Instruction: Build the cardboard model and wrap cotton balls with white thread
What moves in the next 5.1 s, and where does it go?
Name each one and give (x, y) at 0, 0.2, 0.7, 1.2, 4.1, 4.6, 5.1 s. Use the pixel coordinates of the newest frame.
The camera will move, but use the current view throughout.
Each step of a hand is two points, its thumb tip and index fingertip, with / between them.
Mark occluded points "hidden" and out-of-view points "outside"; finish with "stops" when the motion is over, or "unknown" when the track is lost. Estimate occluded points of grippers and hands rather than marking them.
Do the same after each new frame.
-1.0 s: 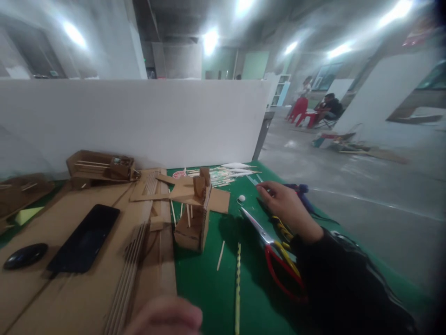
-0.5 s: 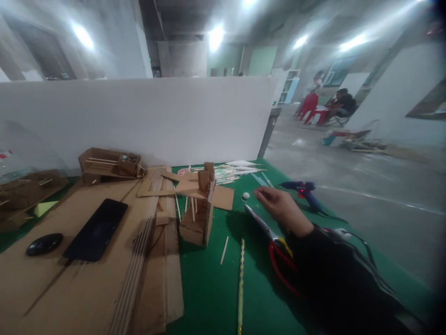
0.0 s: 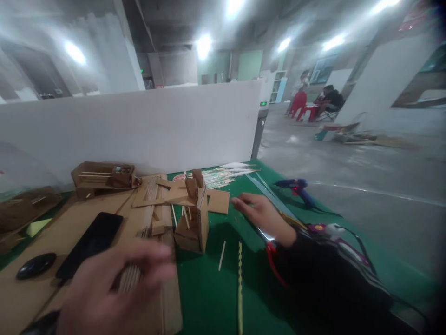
small cardboard model with two prongs: (192, 217) (192, 217) (194, 217) (191, 215) (191, 224) stops
blue hot glue gun: (296, 187) (296, 187) (296, 187) (296, 187) (308, 112) (210, 154) (204, 164)
left hand: (167, 243)/(164, 228) (190, 212)/(174, 183) (193, 211)/(197, 183) (188, 205)/(189, 170) (166, 201)/(175, 185) (165, 203)/(174, 181) (161, 201)/(170, 183)
right hand: (231, 200)/(236, 208) (207, 216)/(204, 197) (210, 213)/(215, 191) (198, 198)/(193, 181) (295, 139)/(303, 138) (212, 171)/(220, 154) (201, 176)/(204, 164)

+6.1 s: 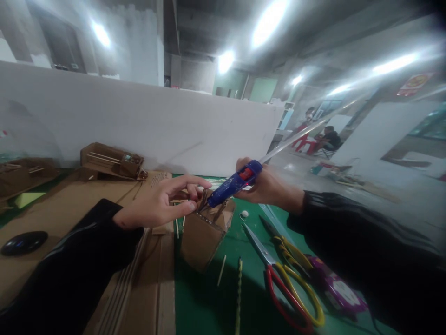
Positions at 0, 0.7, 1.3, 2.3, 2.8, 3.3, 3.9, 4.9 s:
blue hot glue gun: (236, 182) (236, 181) (236, 180) (236, 178) (236, 177) (237, 177) (261, 156) (280, 162)
left hand: (197, 204)/(212, 187) (196, 204)/(213, 186) (196, 204)/(214, 186) (195, 206)/(210, 186) (194, 205)/(208, 187) (195, 205)/(209, 187) (198, 211)/(211, 188) (211, 231)/(201, 214)
right hand: (233, 188)/(240, 180) (233, 187)/(240, 180) (235, 186)/(241, 179) (236, 183)/(238, 177) (237, 182)/(238, 177) (236, 182)/(240, 176) (253, 166)/(266, 167) (268, 171)/(283, 178)

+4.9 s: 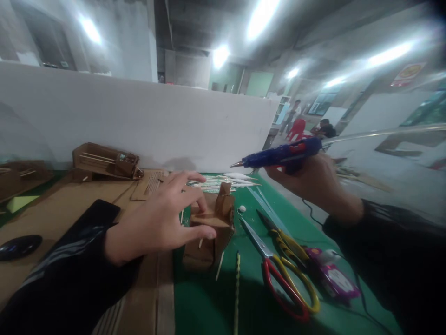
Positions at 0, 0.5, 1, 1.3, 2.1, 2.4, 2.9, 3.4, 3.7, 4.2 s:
blue hot glue gun: (282, 155) (269, 167) (257, 177) (255, 179) (256, 180) (257, 179) stops
left hand: (212, 230)/(201, 213) (221, 245)/(216, 188) (233, 260)/(233, 193) stops

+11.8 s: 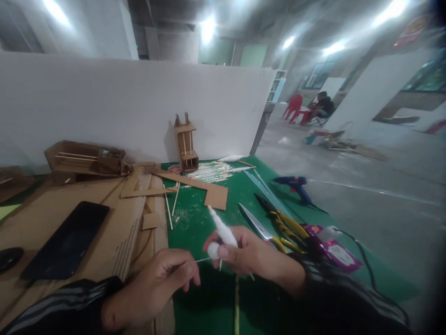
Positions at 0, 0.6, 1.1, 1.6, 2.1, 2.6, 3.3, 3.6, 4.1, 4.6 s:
stick wound with white thread: (225, 234) (212, 236) (214, 234) (211, 239) (210, 242) (215, 236) (222, 219) (212, 231) (209, 244) (221, 237)
small white cotton ball: (214, 250) (206, 243) (205, 244) (202, 249) (200, 252) (206, 247) hidden hidden hidden hidden
left hand: (195, 260)/(195, 287) (192, 257)/(192, 257) (188, 257)/(200, 240) (196, 255)/(196, 262) (195, 256)/(194, 265) (188, 253)/(189, 260) (168, 207)/(172, 195) (208, 239)/(209, 224) (201, 222)/(200, 226) (188, 245)/(189, 254)
right hand: (216, 248)/(207, 252) (205, 245)/(207, 248) (203, 247)/(200, 245) (201, 253)/(196, 252) (199, 257)/(195, 255) (204, 250)/(201, 248) (218, 225)/(217, 226) (216, 238)/(210, 235) (212, 249)/(209, 248) (217, 242)/(208, 239)

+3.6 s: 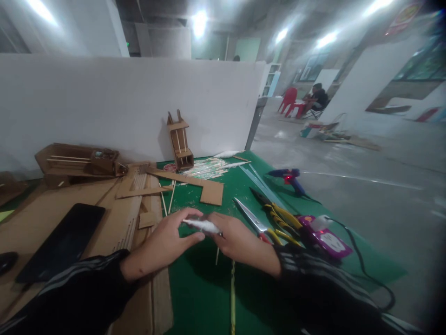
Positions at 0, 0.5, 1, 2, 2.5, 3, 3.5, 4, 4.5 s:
stick wound with white thread: (206, 226) (204, 238) (214, 231) (224, 248) (239, 216) (221, 232) (212, 249) (207, 269) (207, 269)
left hand: (202, 233)/(203, 219) (194, 217)/(194, 221) (180, 240)/(181, 248) (149, 241)/(146, 249) unknown
right hand: (210, 232)/(205, 230) (206, 243)/(204, 242) (211, 236)/(202, 233) (223, 260)/(217, 268) (237, 223)/(236, 230) (231, 232)/(218, 229) (222, 251)/(214, 248) (209, 227)/(209, 227) (205, 226)/(203, 227)

